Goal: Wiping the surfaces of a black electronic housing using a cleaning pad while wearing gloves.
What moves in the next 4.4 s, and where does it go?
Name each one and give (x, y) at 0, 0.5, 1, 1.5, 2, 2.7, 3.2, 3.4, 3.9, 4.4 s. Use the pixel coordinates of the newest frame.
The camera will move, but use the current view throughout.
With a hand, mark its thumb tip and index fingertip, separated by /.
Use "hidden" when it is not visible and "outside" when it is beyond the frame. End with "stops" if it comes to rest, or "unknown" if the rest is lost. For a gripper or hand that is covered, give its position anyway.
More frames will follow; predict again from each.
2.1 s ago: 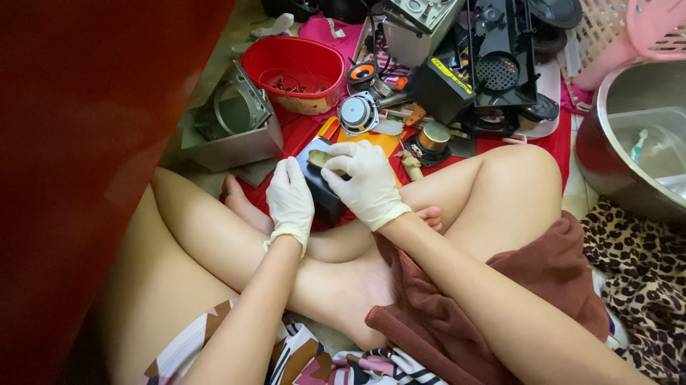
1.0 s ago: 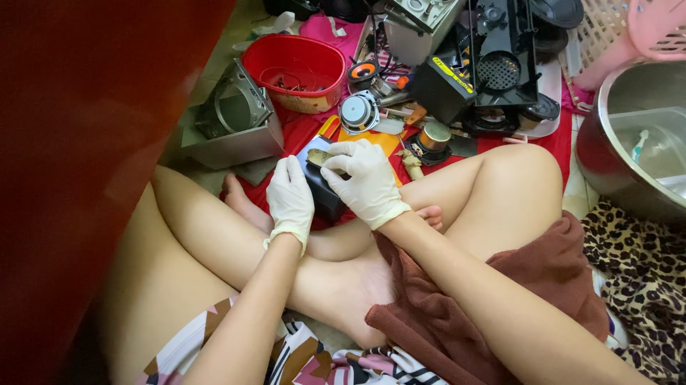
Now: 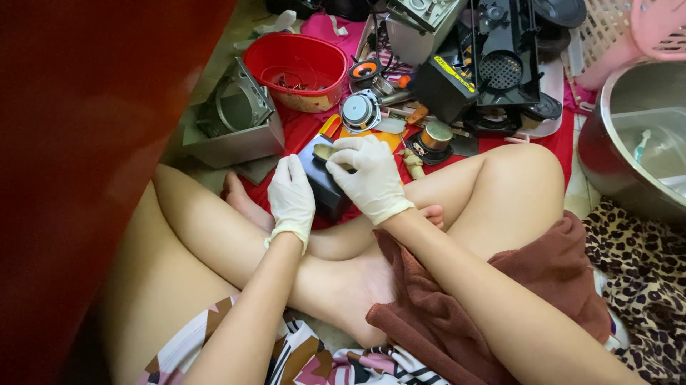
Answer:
small olive and black cleaning pad: (325, 153) (324, 155) (325, 156) (330, 151) (328, 154) (345, 154) (353, 151) (356, 151) (356, 151) (351, 156)
right hand: (326, 165)/(331, 166) (325, 168)/(330, 168) (327, 167)/(331, 169) (331, 164)/(335, 164) (327, 165)/(332, 166) (348, 165)/(351, 166) (355, 161)/(359, 164) (357, 161)/(363, 163) (356, 162)/(362, 164) (353, 167)/(356, 166)

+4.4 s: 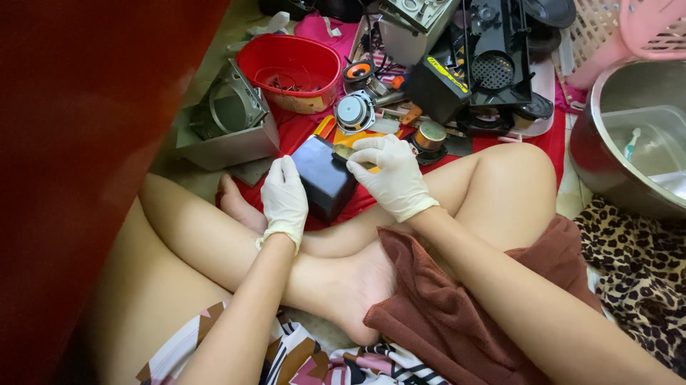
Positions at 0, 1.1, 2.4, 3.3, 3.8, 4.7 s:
black electronic housing: (322, 176) (323, 177) (323, 176) (329, 171) (316, 165) (312, 165)
left hand: (287, 157)/(290, 160) (288, 157)/(289, 160) (287, 156)/(290, 158) (294, 149)/(298, 154) (288, 139)/(294, 144) (287, 132)/(289, 136)

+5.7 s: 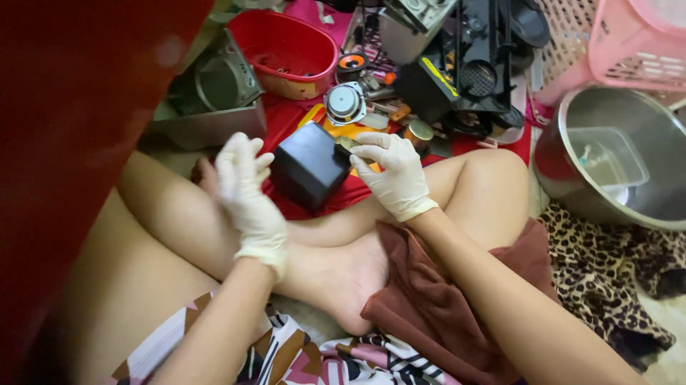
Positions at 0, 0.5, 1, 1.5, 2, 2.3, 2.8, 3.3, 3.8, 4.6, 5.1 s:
small olive and black cleaning pad: (346, 145) (356, 146) (360, 149) (363, 151) (365, 150) (365, 151) (366, 148) (366, 149) (360, 148) (326, 153) (326, 157)
left hand: (245, 144)/(240, 135) (95, 185)/(146, 115) (47, 182)/(97, 120) (54, 148)/(41, 142) (298, 203)/(299, 200) (287, 169)/(285, 169) (247, 157)/(243, 153) (215, 152)/(205, 145) (252, 144)/(241, 130) (281, 150)/(282, 164) (280, 149)/(281, 162)
right hand: (352, 157)/(351, 155) (365, 159)/(363, 152) (368, 161)/(366, 155) (370, 164)/(369, 156) (368, 161)/(368, 157) (368, 162)/(369, 158) (369, 159)/(370, 155) (368, 160)/(369, 157) (364, 159)/(365, 155) (329, 165)/(331, 164) (330, 166)/(333, 167)

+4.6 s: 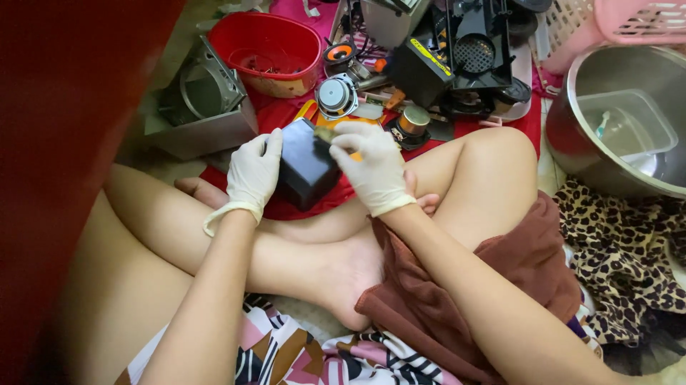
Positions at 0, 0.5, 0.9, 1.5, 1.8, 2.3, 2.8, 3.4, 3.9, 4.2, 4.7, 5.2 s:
small olive and black cleaning pad: (327, 136) (327, 140) (325, 143) (327, 140) (321, 143) (320, 142) (322, 139) (324, 137) (314, 150) (316, 146) (313, 147) (310, 149)
right hand: (330, 148)/(332, 147) (332, 150)/(334, 151) (326, 157)/(329, 153) (327, 154)/(331, 150) (323, 156)/(325, 151) (321, 155)/(322, 150) (324, 153)/(325, 147) (324, 150)/(327, 145) (315, 159)/(316, 157) (318, 155)/(319, 153) (316, 154)/(318, 155) (311, 157)/(315, 156)

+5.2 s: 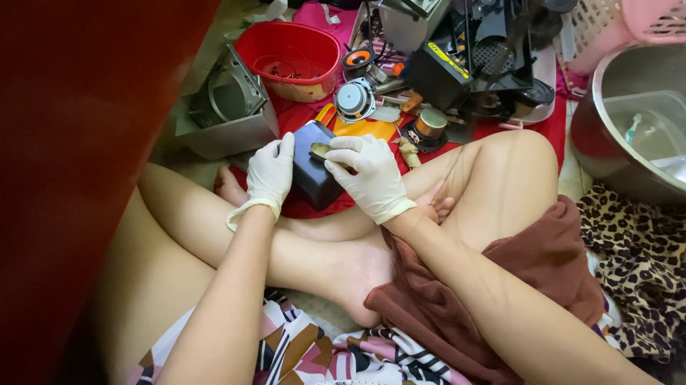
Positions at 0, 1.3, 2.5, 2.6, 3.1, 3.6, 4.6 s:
small olive and black cleaning pad: (322, 152) (320, 157) (333, 142) (331, 143) (333, 142) (321, 155) (336, 138)
left hand: (290, 134)/(293, 148) (291, 135)/(294, 151) (291, 134)/(293, 148) (291, 134)/(294, 150) (290, 134)/(293, 150) (289, 134)/(291, 150) (321, 145)/(311, 155)
right hand: (323, 160)/(326, 159) (325, 165)/(325, 166) (334, 153)/(337, 151) (332, 154)/(333, 153) (334, 153)/(335, 151) (324, 164)/(325, 164) (337, 149)/(340, 148)

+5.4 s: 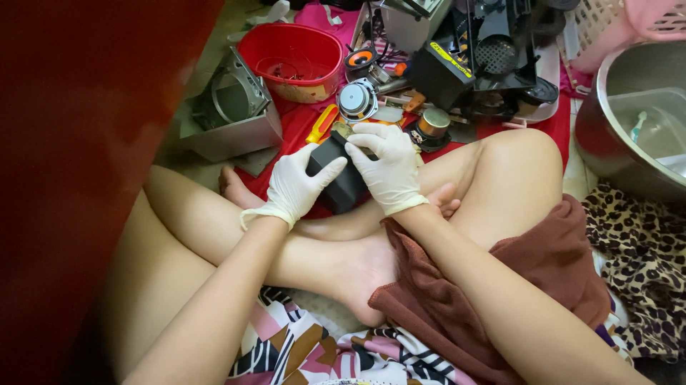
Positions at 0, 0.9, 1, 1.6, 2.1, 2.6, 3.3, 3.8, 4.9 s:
small olive and black cleaning pad: (343, 134) (341, 128) (351, 122) (349, 125) (343, 132) (336, 138) (328, 152) (332, 145) (333, 143)
left hand: (346, 166)/(326, 162) (352, 169)/(331, 158) (354, 169)/(332, 159) (352, 170)/(325, 153) (346, 164)/(320, 156) (312, 141)/(313, 158) (302, 143)/(298, 154) stops
right hand: (346, 146)/(349, 143) (345, 145)/(345, 137) (352, 138)/(355, 132) (351, 141)/(353, 140) (345, 145)/(349, 145) (339, 148)/(343, 151) (330, 159)/(335, 163) (335, 154)/(340, 159) (335, 153)/(341, 157)

